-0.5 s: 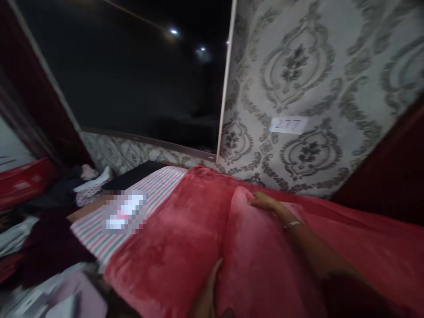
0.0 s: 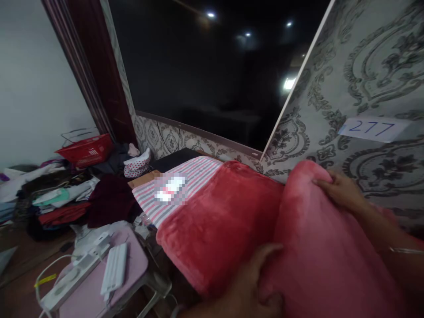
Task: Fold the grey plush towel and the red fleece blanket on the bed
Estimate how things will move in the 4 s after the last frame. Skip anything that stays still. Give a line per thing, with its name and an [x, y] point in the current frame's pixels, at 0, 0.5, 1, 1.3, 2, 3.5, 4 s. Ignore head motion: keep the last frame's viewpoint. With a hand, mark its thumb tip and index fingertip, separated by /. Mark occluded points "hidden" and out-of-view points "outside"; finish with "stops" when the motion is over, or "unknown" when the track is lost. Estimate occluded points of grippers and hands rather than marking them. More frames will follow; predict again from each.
red fleece blanket: [351, 265] [325, 264] [344, 295] [353, 302] [352, 286] [358, 292] [341, 286]
left hand: [281, 306]/[279, 246] [187, 225]/[187, 213] [200, 218]/[194, 205] [277, 308]/[279, 264] [263, 299]/[267, 282] [272, 302]/[284, 295] [230, 236]/[228, 212]
right hand: [313, 177]/[317, 180] [240, 183]/[239, 174] [297, 202]/[294, 194] [290, 208]/[292, 200] [275, 191]/[279, 186] [279, 199]/[289, 187] [250, 230]/[260, 210]

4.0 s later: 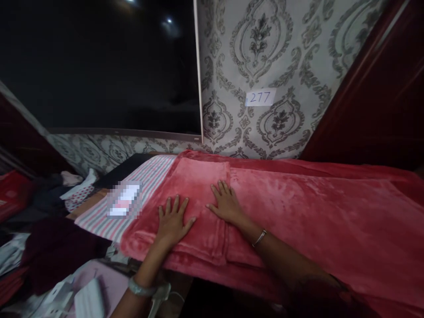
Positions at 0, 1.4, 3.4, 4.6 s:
red fleece blanket: [265, 212] [264, 209] [270, 211] [271, 219]
left hand: [192, 218]/[187, 200] [189, 184]/[189, 175] [193, 172]/[189, 164] [182, 212]/[182, 196]
right hand: [207, 205]/[212, 186] [197, 189]/[197, 178] unknown

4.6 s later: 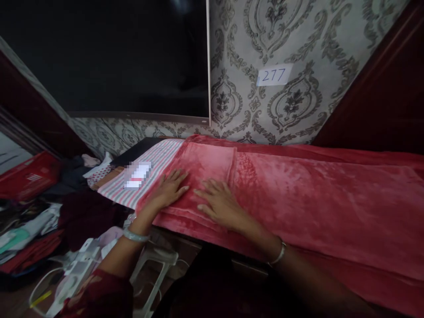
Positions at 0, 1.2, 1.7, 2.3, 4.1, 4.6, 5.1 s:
red fleece blanket: [272, 194] [271, 184] [261, 182] [265, 179] [258, 179] [270, 180] [263, 183]
right hand: [198, 206]/[194, 191] [312, 199]/[305, 186] outside [417, 168]/[411, 171] outside outside outside

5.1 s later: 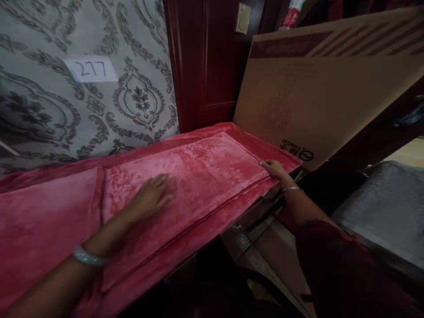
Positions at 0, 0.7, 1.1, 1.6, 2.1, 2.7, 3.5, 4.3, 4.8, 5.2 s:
red fleece blanket: [149, 199] [150, 190] [151, 186] [152, 186] [151, 185] [154, 189] [155, 193] [156, 191] [157, 191] [161, 192]
left hand: [170, 196]/[173, 181] [187, 213]/[192, 194] [203, 192]/[206, 178] [202, 194]/[205, 180] [202, 195]/[206, 180] [192, 176]/[189, 163] [186, 178]/[181, 166] [224, 169]/[220, 158] [203, 173]/[197, 161] [183, 175]/[172, 165]
right hand: [258, 163]/[262, 169] [258, 160]/[263, 167] [259, 159]/[262, 166] [258, 160]/[261, 167] [238, 154]/[237, 146] unknown

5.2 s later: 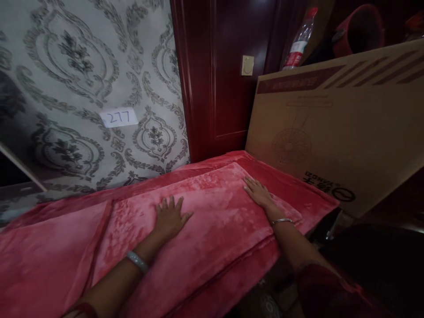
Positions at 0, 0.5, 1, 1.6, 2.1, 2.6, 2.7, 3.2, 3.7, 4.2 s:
red fleece blanket: [166, 231] [163, 227] [166, 226] [162, 240] [163, 241] [165, 232] [164, 231] [162, 229] [158, 233] [151, 233]
left hand: [189, 212]/[180, 199] [230, 193]/[227, 182] [196, 188]/[193, 180] [173, 212]/[170, 200] [151, 206]/[144, 199] [236, 213]/[228, 196] [254, 219]/[244, 199] [215, 250]/[216, 226] [152, 275]/[165, 246] [154, 253]/[160, 231]
right hand: [243, 186]/[242, 178] [243, 186]/[242, 178] [243, 186]/[242, 178] [245, 187]/[243, 180] [244, 187]/[243, 180] [244, 185]/[243, 178] [244, 185]/[243, 178] [244, 185]/[243, 178] [241, 186]/[240, 178] [227, 206]/[227, 193]

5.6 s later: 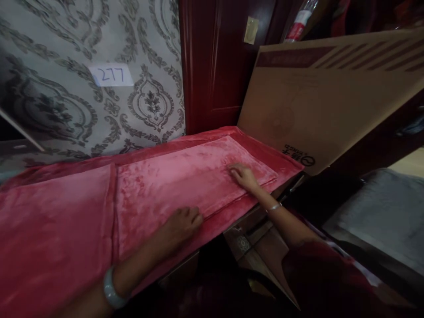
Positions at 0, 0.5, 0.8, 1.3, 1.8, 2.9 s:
left hand: [194, 228]/[200, 224] [190, 220]/[200, 216] [197, 214]/[202, 212] [198, 226]/[206, 223] [196, 218]/[204, 215] [203, 228]/[210, 212]
right hand: [232, 171]/[227, 170] [233, 205]/[228, 201] [230, 203]/[224, 200] [233, 206]/[228, 206] [238, 201]/[230, 199] [230, 201]/[229, 184]

